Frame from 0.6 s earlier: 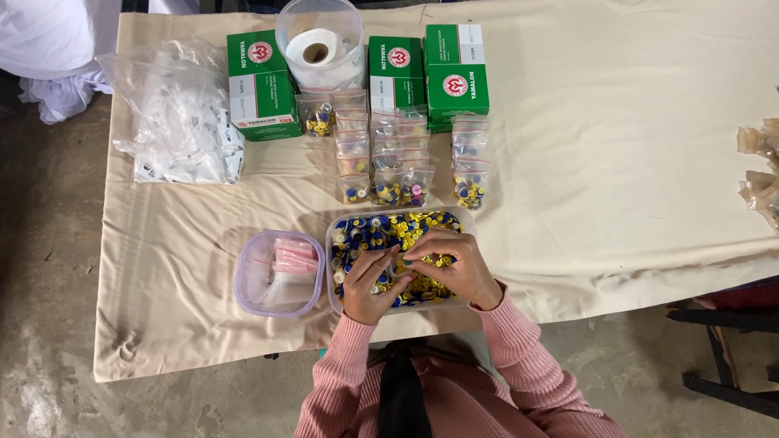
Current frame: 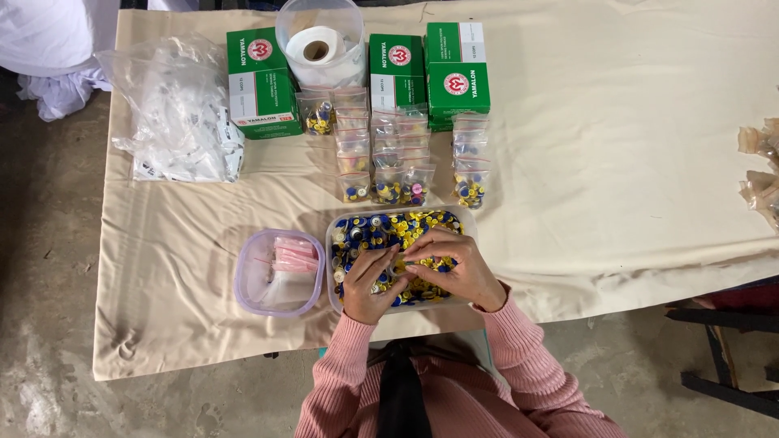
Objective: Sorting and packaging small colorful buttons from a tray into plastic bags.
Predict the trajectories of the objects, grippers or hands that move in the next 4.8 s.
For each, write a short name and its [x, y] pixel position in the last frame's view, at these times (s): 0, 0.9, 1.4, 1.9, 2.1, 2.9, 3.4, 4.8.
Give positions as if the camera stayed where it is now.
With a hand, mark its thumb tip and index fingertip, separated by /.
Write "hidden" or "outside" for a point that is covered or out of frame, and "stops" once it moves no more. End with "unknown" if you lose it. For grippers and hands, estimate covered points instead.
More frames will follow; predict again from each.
small button: hidden hidden hidden [420, 246] [417, 253] [401, 256] hidden hidden
right hand: [407, 266]/[403, 261] [417, 258]/[413, 254] [410, 261]/[411, 268] [423, 249]/[419, 244] [418, 256]/[414, 247] [405, 257]/[399, 254] [407, 256]/[401, 240] [423, 247]/[413, 237]

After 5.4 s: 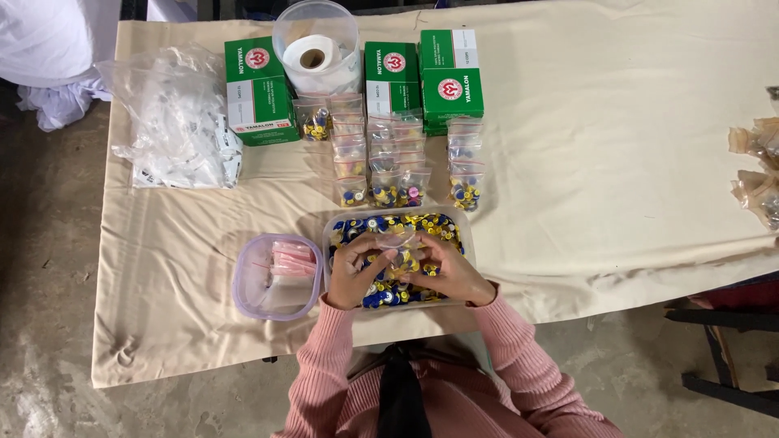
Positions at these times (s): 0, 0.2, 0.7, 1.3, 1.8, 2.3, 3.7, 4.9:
small zip bag of blue and yellow buttons: [400, 257] [401, 248] [411, 255] [410, 252] [413, 279] [410, 184] [320, 127] [320, 127]
left hand: [392, 250]/[396, 237] [391, 242]/[397, 241] [411, 245]/[411, 250] [405, 250]/[388, 206] [418, 286]/[409, 251] [405, 267]/[403, 240] [294, 273]/[296, 257] [398, 299]/[387, 287]
right hand: [399, 278]/[396, 243] [402, 269]/[408, 244] [417, 242]/[420, 249] [417, 243]/[413, 247] [415, 262]/[409, 270] [425, 168]/[420, 180] [334, 150]/[330, 135] [398, 308]/[399, 294]

